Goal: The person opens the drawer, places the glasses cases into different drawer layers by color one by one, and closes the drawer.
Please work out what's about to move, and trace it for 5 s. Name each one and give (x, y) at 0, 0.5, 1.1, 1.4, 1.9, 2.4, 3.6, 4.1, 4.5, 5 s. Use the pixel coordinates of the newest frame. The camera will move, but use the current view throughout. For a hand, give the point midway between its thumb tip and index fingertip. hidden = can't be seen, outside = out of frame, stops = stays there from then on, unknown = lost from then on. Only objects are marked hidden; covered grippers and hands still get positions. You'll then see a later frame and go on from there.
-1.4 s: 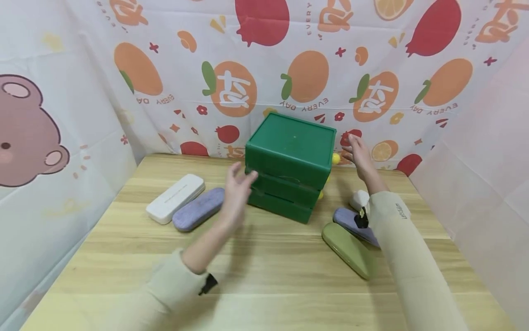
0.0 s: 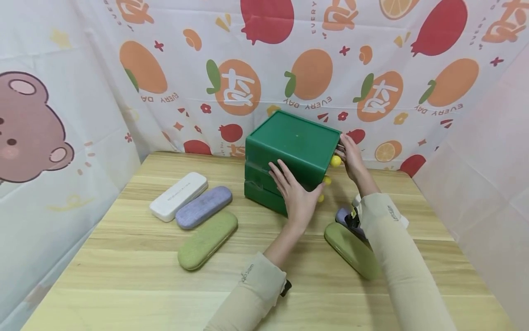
green drawer with yellow knob: hidden hidden (328, 165) (326, 165) (316, 168) (305, 172) (297, 176) (297, 175) (294, 175) (290, 174)
left hand: (289, 171) (288, 171) (281, 170) (276, 169) (261, 165) (251, 164) (242, 165) (242, 165) (240, 163) (238, 160)
right hand: (326, 134) (322, 137) (327, 144) (326, 144) (323, 150) (318, 158) (314, 165) stops

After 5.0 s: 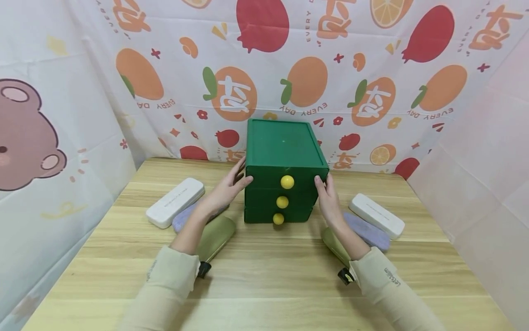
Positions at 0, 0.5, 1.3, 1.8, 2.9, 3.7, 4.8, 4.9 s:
left hand: (235, 165) (233, 164) (234, 160) (235, 159) (239, 147) stops
right hand: (306, 170) (305, 169) (306, 165) (307, 163) (305, 165) (297, 166) (267, 178) (268, 178)

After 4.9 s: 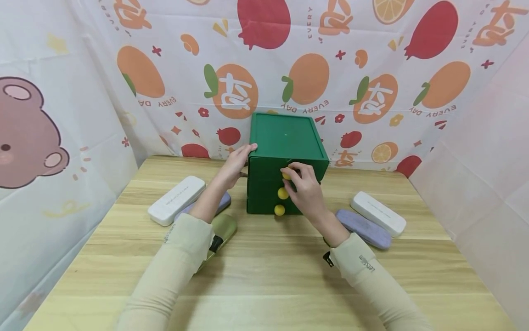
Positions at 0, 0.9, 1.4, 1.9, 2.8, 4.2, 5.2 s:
green drawer with yellow knob: (287, 168) (289, 174) (290, 177) (289, 179) (291, 185) (290, 192) (290, 196)
right hand: (269, 176) (270, 186) (271, 194) (271, 199) (271, 211) (270, 227) (270, 237)

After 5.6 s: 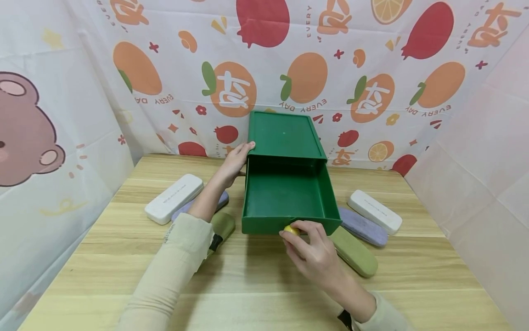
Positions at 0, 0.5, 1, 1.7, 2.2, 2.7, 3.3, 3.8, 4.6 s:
olive green glasses case: (351, 250) (351, 250) (351, 250) (351, 250) (351, 251) (347, 252) (332, 253) (327, 249) (320, 246)
right hand: (270, 238) (270, 239) (296, 232) (330, 211) (331, 239) (329, 240) (328, 241) (319, 253) (305, 245)

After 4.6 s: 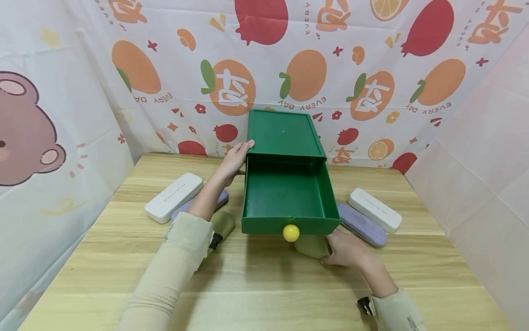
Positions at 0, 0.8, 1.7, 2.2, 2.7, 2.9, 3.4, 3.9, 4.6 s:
olive green glasses case: (317, 244) (327, 238) (354, 202) (362, 187) (349, 175) (334, 173) (304, 174) (292, 178) (285, 185)
right hand: (305, 244) (315, 237) (342, 206) (351, 190) (337, 177) (321, 176) (294, 178) (280, 182) (269, 187)

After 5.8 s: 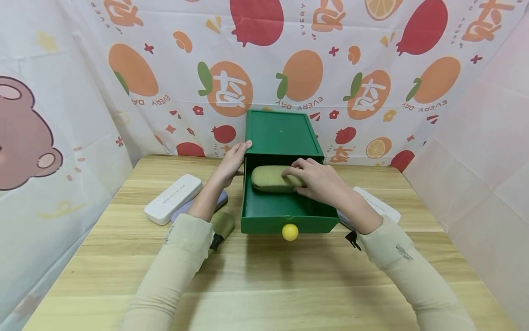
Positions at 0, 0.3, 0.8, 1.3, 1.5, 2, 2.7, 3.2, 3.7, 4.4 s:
left hand: (235, 141) (235, 141) (235, 141) (234, 141) (234, 141) (235, 140) (222, 162) (208, 215) (201, 236) (201, 233)
right hand: (274, 184) (273, 181) (274, 175) (306, 137) (306, 140) stops

